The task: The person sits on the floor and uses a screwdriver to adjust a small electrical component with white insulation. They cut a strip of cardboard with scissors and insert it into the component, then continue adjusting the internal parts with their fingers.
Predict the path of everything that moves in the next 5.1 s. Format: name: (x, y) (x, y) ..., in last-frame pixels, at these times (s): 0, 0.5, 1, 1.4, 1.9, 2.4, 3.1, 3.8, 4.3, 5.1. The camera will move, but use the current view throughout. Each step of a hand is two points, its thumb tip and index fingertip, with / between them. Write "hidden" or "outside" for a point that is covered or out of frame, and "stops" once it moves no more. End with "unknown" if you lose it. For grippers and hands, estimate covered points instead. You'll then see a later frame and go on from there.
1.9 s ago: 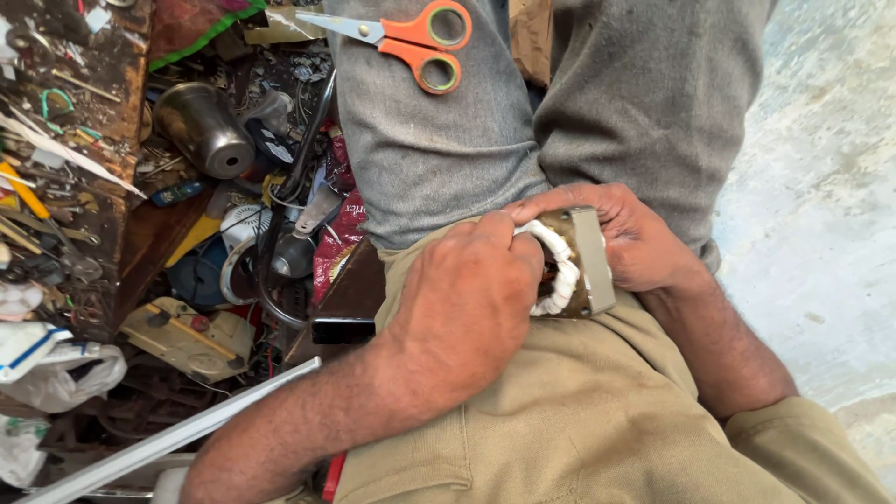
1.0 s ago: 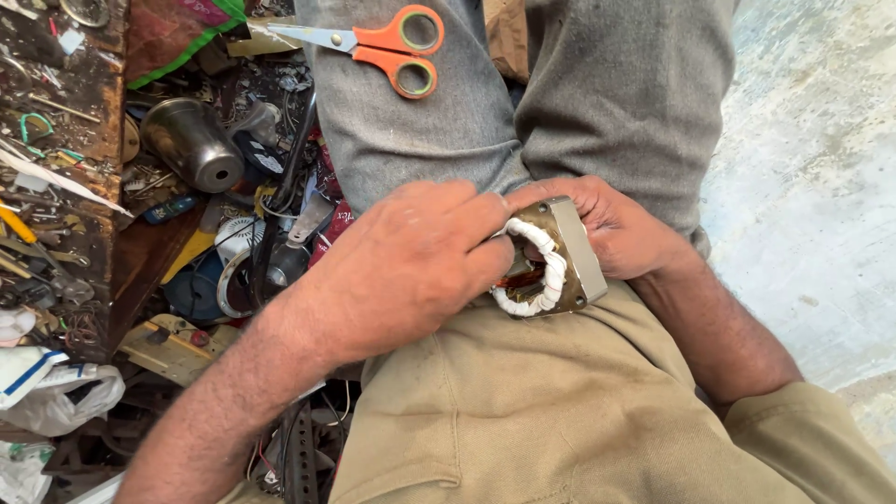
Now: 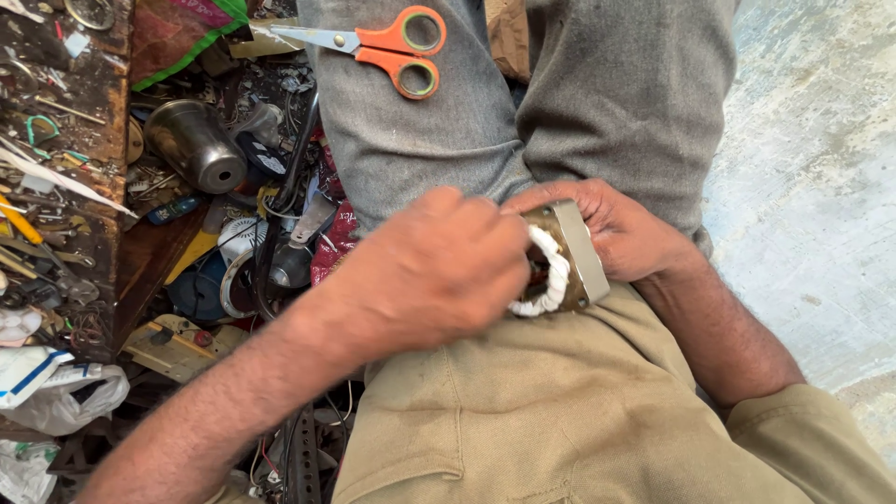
motor stator with white insulated coils: (557, 260) (534, 280) (550, 270) (550, 267) (551, 269) (544, 272) (547, 266) (543, 265) stops
left hand: (505, 275)/(482, 273) (477, 332)/(490, 306) (499, 280)/(534, 237) (505, 262)/(543, 224) (517, 263)/(562, 227) (468, 277)/(488, 259) (505, 298)/(526, 279) (505, 303)/(529, 278) (507, 299)/(552, 275) (489, 293)/(545, 265)
right hand: (548, 256)/(504, 219) (528, 279)/(483, 243) (540, 260)/(490, 229) (539, 261)/(491, 227) (541, 264)/(494, 228) (536, 266)/(493, 233) (532, 267)/(482, 234) (530, 268)/(477, 231) (528, 263)/(476, 228) (521, 263)/(469, 224)

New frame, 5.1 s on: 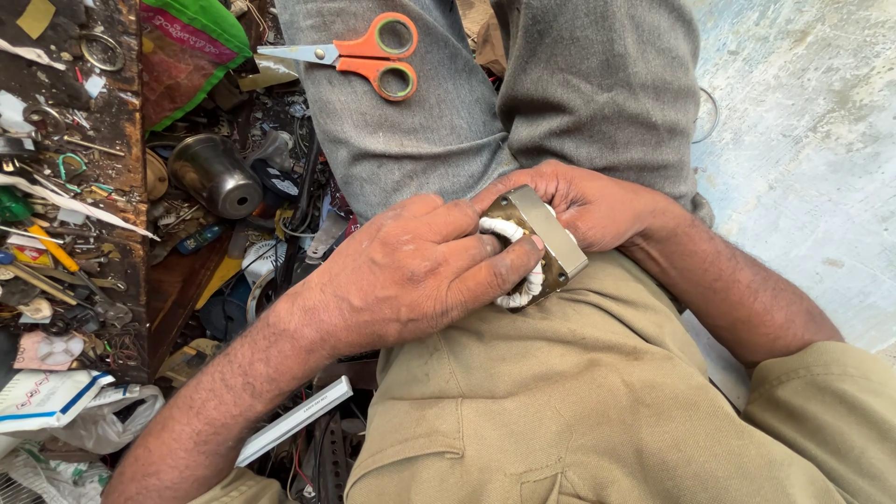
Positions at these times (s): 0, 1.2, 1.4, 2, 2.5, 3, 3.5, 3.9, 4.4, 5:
motor stator with white insulated coils: (532, 246) (478, 188) (478, 178) (438, 191) (443, 195) (446, 195) (437, 208) stops
orange-handled scissors: (347, 56) (347, 56) (347, 56) (347, 56) (347, 56) (347, 56) (365, 63) (383, 72) (377, 142) (381, 132)
small olive cardboard strip: hidden hidden hidden hidden hidden hidden (362, 87) (342, 66) (337, 43) (352, 46)
left hand: (488, 279)/(537, 245) (446, 191)/(455, 174) (431, 189)/(430, 181) (372, 148)/(373, 125) (362, 139)/(348, 133) (356, 104)/(342, 90) (344, 88)/(335, 69) (329, 79)/(310, 68) (323, 60)/(307, 50) (334, 59)/(321, 48)
right hand: (520, 251)/(467, 218) (474, 182)/(444, 168) (473, 166)/(448, 145) (453, 160)/(415, 141) (465, 166)/(439, 144) (469, 176)/(452, 155) (438, 76)/(392, 33) (429, 78)/(393, 1) (431, 161)/(384, 85) (422, 146)/(376, 70)

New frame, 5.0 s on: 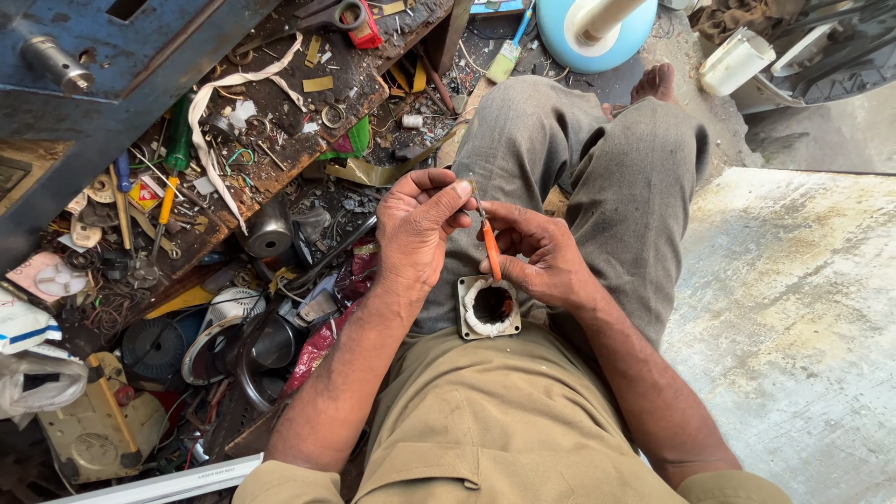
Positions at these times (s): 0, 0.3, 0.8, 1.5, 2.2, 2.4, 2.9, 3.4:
orange-handled scissors: (489, 238) (498, 209) (495, 206) (503, 216) stops
left hand: (458, 187)/(450, 178) (448, 196)/(447, 180) (471, 231)/(494, 208) (478, 234)/(479, 219) (472, 225)/(475, 207) (471, 229)/(471, 212) (473, 231)/(480, 209) (469, 226)/(472, 211)
right hand: (484, 263)/(478, 206) (505, 238)/(503, 207) (495, 219)/(481, 201) (491, 217)/(487, 197) (484, 222)/(482, 205) (490, 233)/(488, 212) (486, 226)/(490, 207) (483, 228)/(486, 206)

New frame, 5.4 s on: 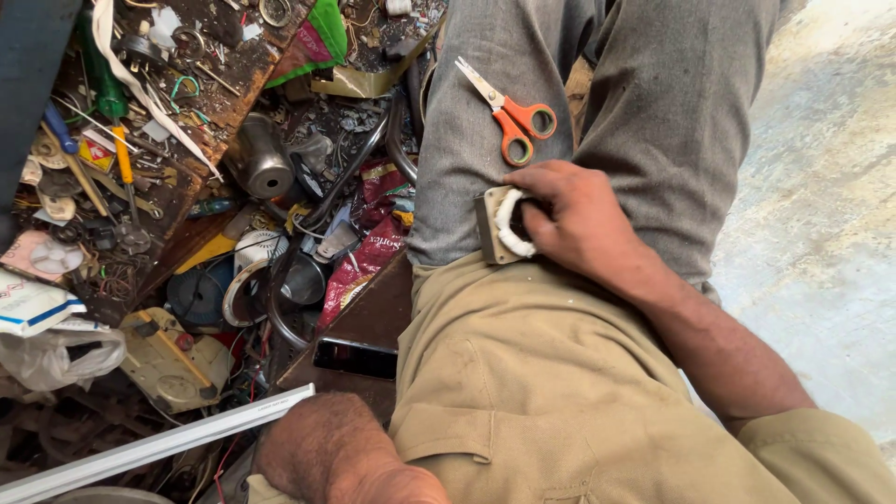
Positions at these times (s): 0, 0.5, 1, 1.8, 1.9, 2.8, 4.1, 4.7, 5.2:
motor stator with white insulated coils: (507, 224) (592, 294) (573, 294) (568, 306) (572, 304) (563, 305) (556, 267) (562, 266) (552, 271)
small olive cardboard strip: hidden (465, 322) hidden hidden hidden hidden (516, 265) hidden hidden
right hand: (529, 206)/(511, 176) (595, 297)/(548, 251) (575, 303)/(531, 255) (565, 315)/(515, 275) (563, 313)/(518, 268) (555, 300)/(513, 273) (553, 270)/(522, 237) (561, 267)/(523, 235) (545, 277)/(521, 236)

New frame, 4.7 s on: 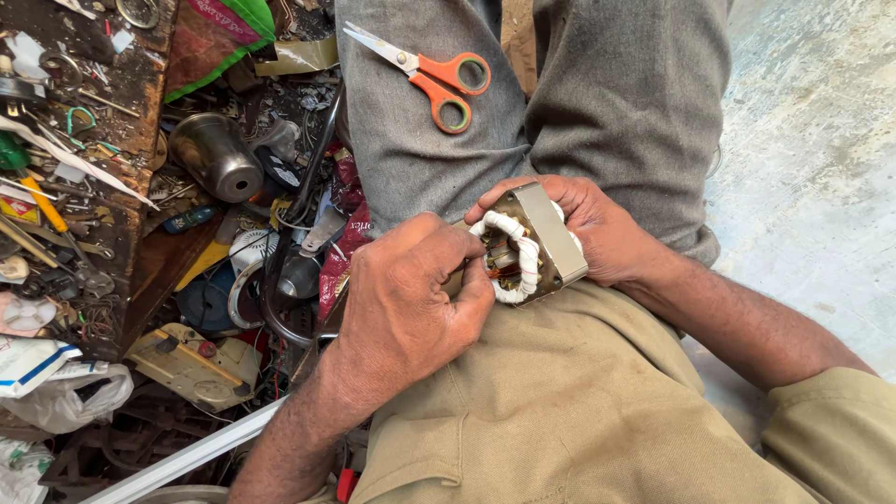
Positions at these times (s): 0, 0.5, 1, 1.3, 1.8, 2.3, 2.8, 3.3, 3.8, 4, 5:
motor stator with white insulated coils: (529, 245) (522, 249) (524, 245) (532, 242) (548, 231) (554, 233) (545, 240) (532, 243) stops
left hand: (478, 265)/(475, 252) (476, 268)/(469, 267) (484, 259)/(480, 253) (481, 261)/(477, 255) (472, 249)/(484, 243) (501, 251)/(498, 249) (481, 276)/(491, 260) (457, 256)/(485, 231) (488, 269)/(531, 234) (487, 272)/(528, 226) (511, 269)/(558, 242)
right hand: (532, 242)/(489, 210) (520, 252)/(488, 211) (520, 247)/(489, 204) (526, 240)/(500, 202) (540, 220)/(514, 190) (541, 216)/(511, 180) (536, 231)/(509, 195) (519, 241)/(486, 208) stops

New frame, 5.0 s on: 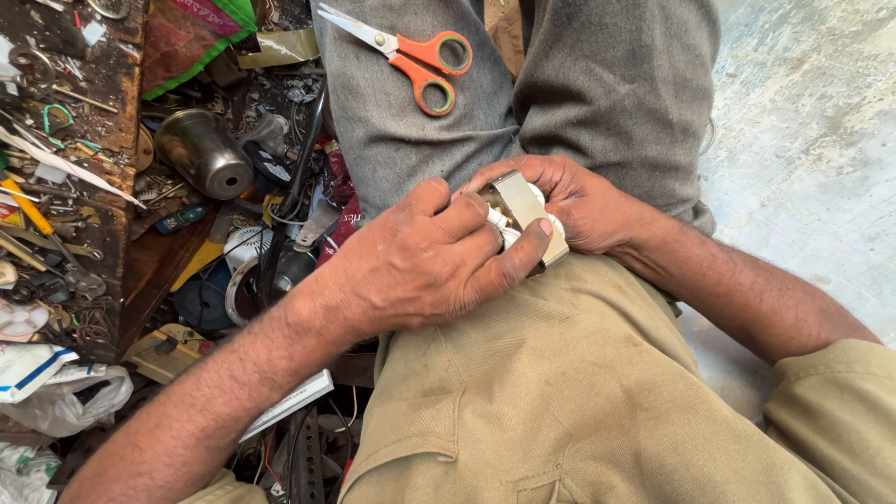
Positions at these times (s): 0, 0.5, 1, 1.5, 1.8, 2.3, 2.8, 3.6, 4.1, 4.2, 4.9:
motor stator with white insulated coils: (524, 224) (522, 227) (516, 235) (513, 230) (516, 228) (521, 235) (525, 238) (508, 215) (510, 203) (512, 204) (526, 198)
left hand: (505, 253)/(551, 223) (465, 246)/(496, 206) (465, 286)/(475, 269) (458, 259)/(465, 237) (468, 264)/(484, 234) (476, 276)/(485, 257) (467, 271)/(477, 249) (448, 208)/(454, 185) (464, 189)/(456, 178) (468, 187)/(456, 179) (493, 187)/(479, 173)
right hand: (514, 226)/(475, 191) (510, 214)/(476, 190) (515, 229)/(477, 198) (507, 226)/(472, 194) (511, 222)/(471, 193) (525, 223)/(482, 196) (515, 225)/(480, 202) (500, 199)/(481, 162) (500, 187)/(478, 157) (498, 188)/(476, 158) (511, 172)/(490, 146)

